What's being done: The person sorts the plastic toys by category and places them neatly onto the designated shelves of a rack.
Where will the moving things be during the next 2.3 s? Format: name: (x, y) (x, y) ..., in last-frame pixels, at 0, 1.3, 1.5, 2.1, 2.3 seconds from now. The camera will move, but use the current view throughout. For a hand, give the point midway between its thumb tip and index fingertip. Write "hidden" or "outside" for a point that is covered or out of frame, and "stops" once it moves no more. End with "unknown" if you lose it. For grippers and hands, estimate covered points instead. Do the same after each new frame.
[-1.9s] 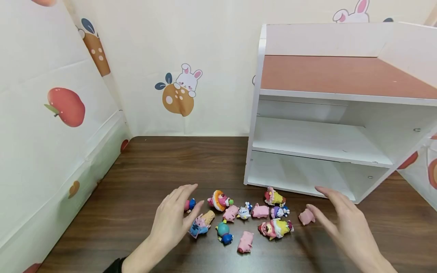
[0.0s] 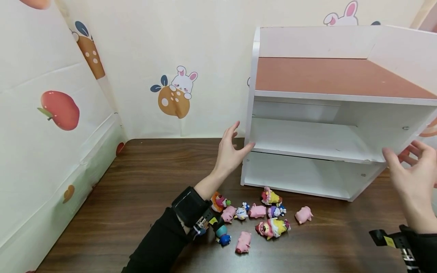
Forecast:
white shelf rack: (323, 124) (323, 124) (322, 125) (315, 126) (307, 125)
right hand: (407, 146) (393, 139) (393, 139) (384, 140) (375, 139)

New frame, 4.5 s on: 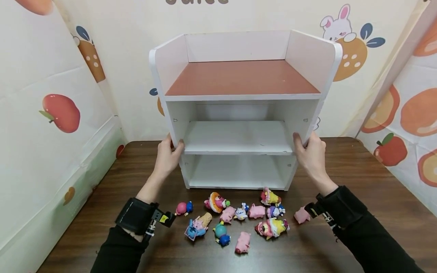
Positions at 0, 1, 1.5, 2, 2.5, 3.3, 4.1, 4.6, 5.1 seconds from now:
right hand: (299, 131) (306, 148) (289, 177) (262, 200) (252, 206) (253, 212) (258, 216) (255, 213) (253, 215)

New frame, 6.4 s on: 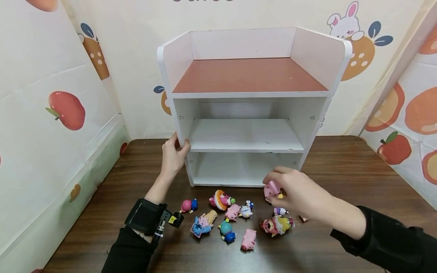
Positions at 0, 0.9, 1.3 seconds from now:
pink toy pig: (272, 190) (303, 121) (314, 86)
right hand: (268, 194) (299, 128) (310, 89)

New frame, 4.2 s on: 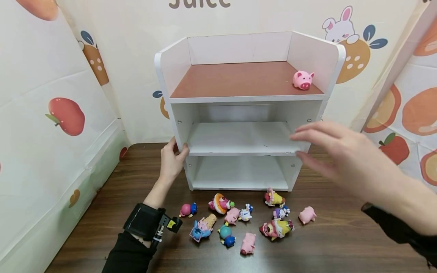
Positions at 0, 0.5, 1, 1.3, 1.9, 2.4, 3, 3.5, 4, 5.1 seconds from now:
right hand: (304, 152) (295, 193) (304, 222) (307, 221) (310, 219) (308, 216) (306, 213) (308, 210) (305, 219) (301, 218)

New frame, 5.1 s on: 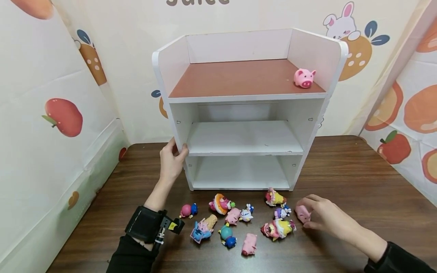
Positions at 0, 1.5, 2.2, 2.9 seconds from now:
pink toy pig: (303, 214) (303, 201) (283, 168) (267, 112)
right hand: (303, 218) (304, 208) (280, 173) (266, 117)

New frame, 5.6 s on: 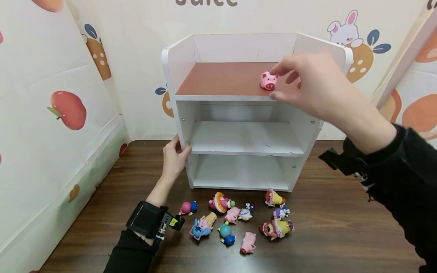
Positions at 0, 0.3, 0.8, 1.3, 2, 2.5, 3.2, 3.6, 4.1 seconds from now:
pink toy pig: (248, 243) (248, 243) (248, 243) (248, 243) (248, 243) (248, 243) (249, 241) (247, 236) (246, 230)
right hand: (272, 85) (278, 108) (272, 160) (256, 205) (253, 237) (248, 243) (248, 245) (248, 236) (249, 229)

